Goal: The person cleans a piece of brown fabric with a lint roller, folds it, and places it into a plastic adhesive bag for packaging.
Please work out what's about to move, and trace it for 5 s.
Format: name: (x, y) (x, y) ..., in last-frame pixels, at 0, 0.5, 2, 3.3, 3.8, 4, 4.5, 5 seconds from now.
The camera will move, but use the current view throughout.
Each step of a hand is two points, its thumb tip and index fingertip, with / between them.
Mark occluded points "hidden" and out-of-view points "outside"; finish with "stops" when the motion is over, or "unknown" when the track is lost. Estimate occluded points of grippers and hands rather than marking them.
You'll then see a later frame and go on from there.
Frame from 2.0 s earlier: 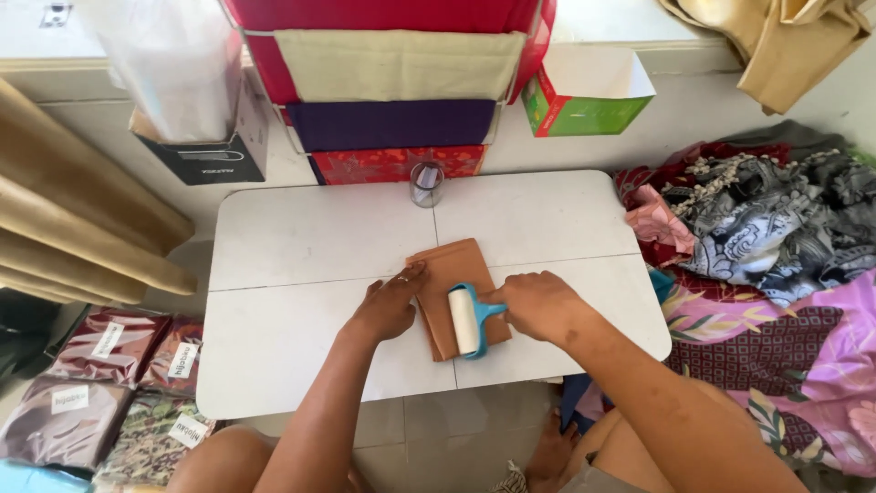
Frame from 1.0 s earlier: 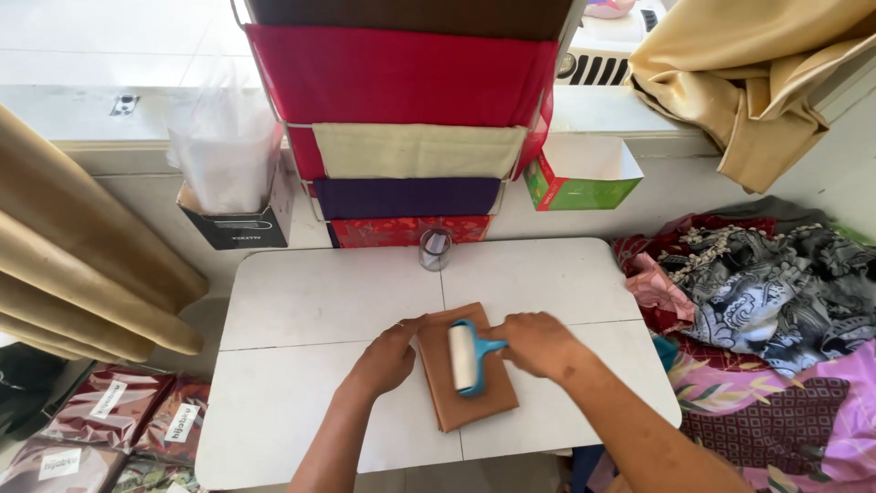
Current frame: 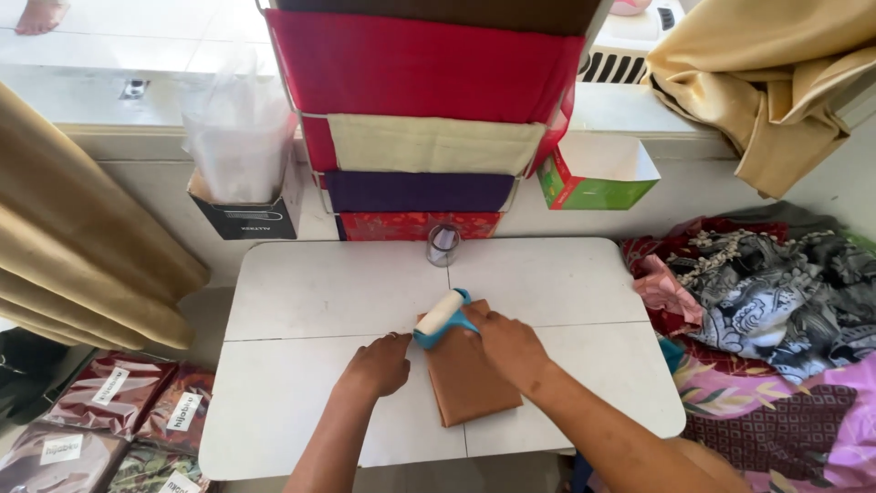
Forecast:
folded brown fabric: (467, 366) (467, 366) (467, 366) (461, 347) (457, 357) stops
blue lint roller: (448, 319) (459, 326) (657, 167) (624, 177) (624, 177) (616, 173) (496, 371) (474, 328)
left hand: (401, 362)/(406, 338) (411, 358)/(414, 344) (437, 348)/(426, 305) (459, 438)/(466, 397) (468, 397)/(447, 343) (468, 407)/(433, 338) (463, 413)/(423, 333) (462, 415)/(425, 335)
right hand: (468, 333)/(466, 316) (484, 338)/(476, 320) (679, 213)/(704, 190) (544, 407)/(535, 375) (618, 185)/(665, 154) (633, 192)/(632, 165) (518, 384)/(515, 367) (499, 336)/(492, 319)

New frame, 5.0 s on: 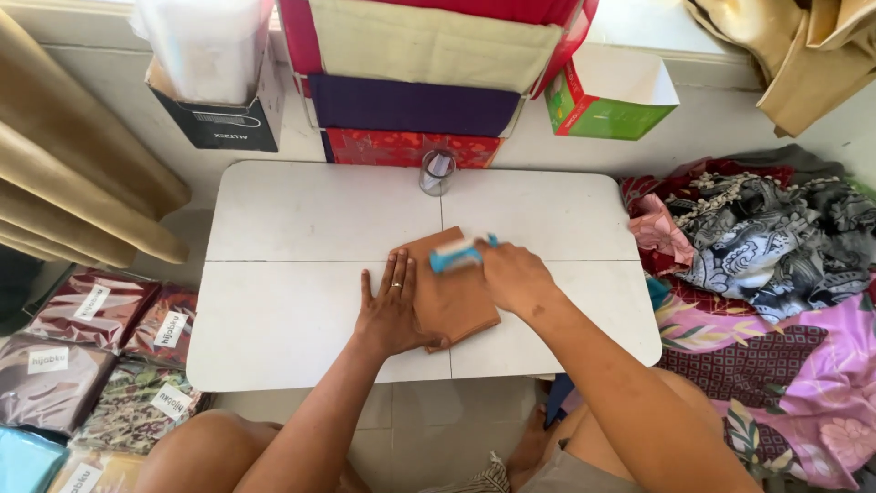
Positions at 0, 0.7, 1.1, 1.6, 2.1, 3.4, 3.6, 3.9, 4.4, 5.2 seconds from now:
blue lint roller: (463, 255) (474, 304) (488, 308) (494, 300) (452, 317) (423, 264) (428, 269) (416, 249) (588, 130) (636, 45)
left hand: (446, 339)/(411, 261) (444, 338)/(412, 261) (436, 340)/(412, 261) (434, 338)/(412, 259) (431, 340)/(411, 259) (363, 266)/(387, 238) (363, 267)/(385, 239) (361, 263)/(384, 229) (462, 294)/(461, 242) (443, 278)/(452, 255)
right hand: (488, 264)/(481, 247) (497, 310)/(495, 298) (508, 315)/(500, 295) (532, 298)/(505, 284) (489, 319)/(461, 305) (446, 287)/(443, 267) (450, 279)/(448, 261) (431, 264)/(431, 244) (627, 184)/(641, 135) (467, 292)/(450, 248)

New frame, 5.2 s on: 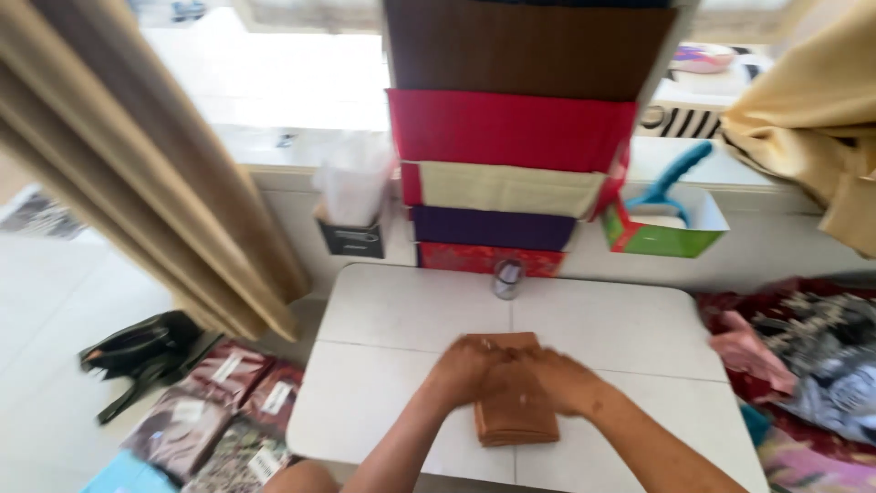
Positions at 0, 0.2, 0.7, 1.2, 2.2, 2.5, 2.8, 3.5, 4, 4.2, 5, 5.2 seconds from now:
folded brown fabric: (511, 392) (513, 391) (513, 391) (513, 391) (513, 391) (513, 391) (513, 391) (513, 391) (515, 391) (536, 389) (594, 426) (571, 364)
clear plastic adhesive bag: hidden hidden (358, 183) (346, 192) (513, 350) (515, 347) (518, 339) (447, 323) (422, 337) (435, 343) (435, 361) (435, 361)
left hand: (500, 379)/(509, 358) (405, 260)/(398, 235) (360, 197)/(355, 187) (309, 187)/(328, 190) (452, 319)/(460, 301) (448, 337)/(456, 323) (445, 336)/(449, 324) (423, 296)/(439, 288) (432, 390)/(426, 345) (452, 365)/(440, 362) (554, 411)/(555, 393) (535, 363)/(532, 344)
right hand: (526, 397)/(511, 354) (521, 424)/(505, 384) (523, 431)/(511, 397) (518, 400)/(508, 365) (575, 335)/(577, 299) (587, 331)/(585, 322) (580, 333)/(583, 323) (522, 380)/(525, 311) (536, 399)/(548, 382) (552, 390)/(567, 376) (670, 400)/(626, 366) (624, 381)/(619, 335)

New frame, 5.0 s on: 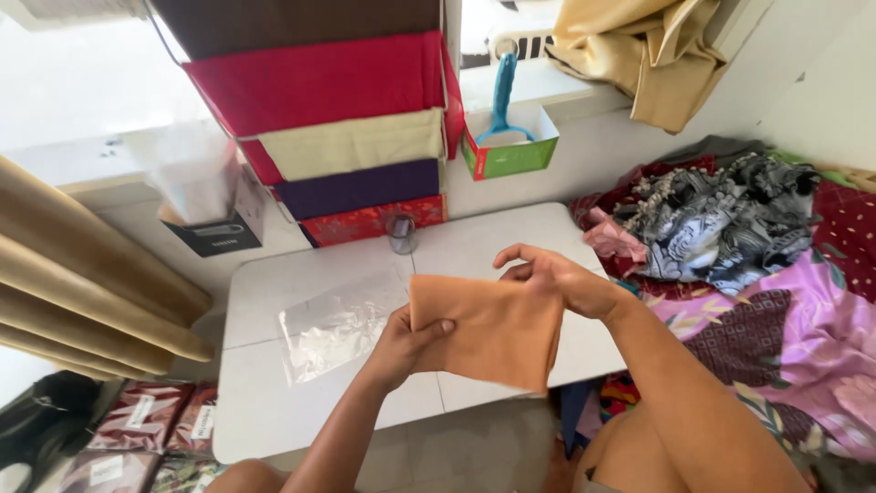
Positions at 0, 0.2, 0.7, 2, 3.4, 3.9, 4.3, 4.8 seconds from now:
folded brown fabric: (485, 330) (458, 284) (450, 303) (445, 287) (463, 316) (496, 306) (488, 312) (489, 314)
clear plastic adhesive bag: (339, 329) (339, 329) (339, 329) (339, 329) (339, 329) (385, 316) stops
left hand: (451, 329)/(450, 313) (422, 291)/(420, 276) (395, 308)/(396, 288) (407, 311)/(388, 288) (387, 286)/(385, 272) (406, 349)/(415, 329) (418, 324)/(419, 311) (411, 318)/(413, 315)
right hand: (533, 287)/(500, 270) (506, 285)/(499, 247) (499, 291)/(489, 268) (506, 275)/(489, 273) (449, 316)/(443, 286) (486, 309)/(480, 285) (482, 319)/(476, 298) (482, 314)/(475, 291)

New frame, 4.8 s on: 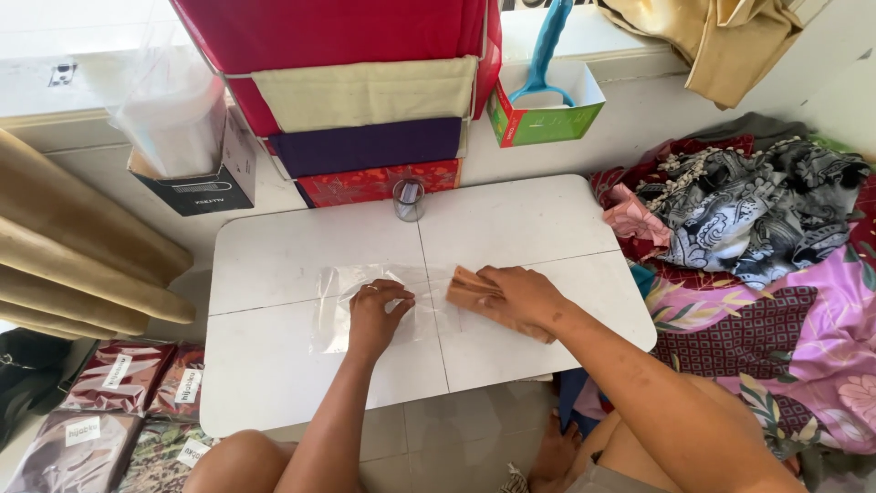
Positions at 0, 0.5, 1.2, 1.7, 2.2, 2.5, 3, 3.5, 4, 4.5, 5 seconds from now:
folded brown fabric: (498, 304) (481, 305) (471, 294) (451, 318) (457, 335) (449, 333) (433, 300) (420, 332) (430, 352) (436, 355) (382, 327)
clear plastic adhesive bag: (381, 305) (405, 299) (411, 266) (343, 287) (370, 295) (370, 297) (358, 296) (344, 315) (377, 316) (376, 329) (327, 326)
left hand: (410, 303)/(412, 300) (424, 296)/(426, 291) (383, 275)/(345, 311) (376, 296)/(416, 276) (351, 311)/(404, 295) (360, 309)/(416, 293) (345, 296)/(403, 275) (339, 303)/(383, 283) (351, 318)/(409, 293) (375, 306)/(408, 287) (298, 317)/(338, 279)
right hand: (490, 303)/(481, 278) (474, 313)/(469, 283) (467, 302)/(459, 255) (436, 331)/(437, 245) (467, 319)/(442, 270) (452, 313)/(461, 275) (452, 439)/(416, 333) (450, 371)/(402, 339) (417, 411)/(418, 370) (393, 405)/(382, 320) (422, 379)/(382, 350)

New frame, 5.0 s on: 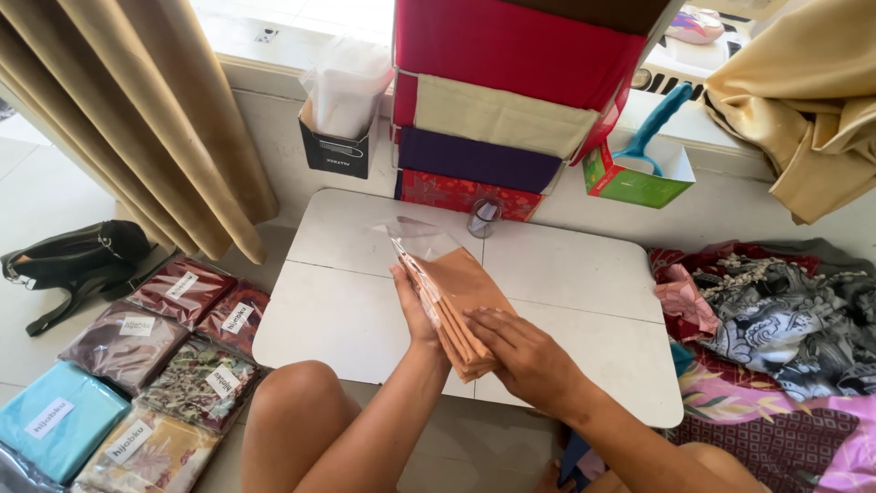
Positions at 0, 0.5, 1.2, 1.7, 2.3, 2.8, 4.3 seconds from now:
folded brown fabric: (460, 305) (473, 305) (486, 309) (558, 335) (540, 280) (527, 291) (431, 279)
clear plastic adhesive bag: (441, 278) (459, 283) (476, 294) (555, 339) (539, 290) (527, 294) (438, 276)
left hand: (392, 274)/(425, 258) (421, 284)/(474, 269) (419, 290)/(490, 278) (533, 334)/(530, 270) (517, 288)/(510, 259) (520, 273)/(513, 268) (445, 302)/(439, 264)
right hand: (486, 358)/(466, 319) (492, 345)/(477, 321) (495, 409)/(491, 321) (581, 329)/(571, 303) (576, 292)/(576, 274) (570, 284)/(570, 275) (498, 372)/(507, 374)

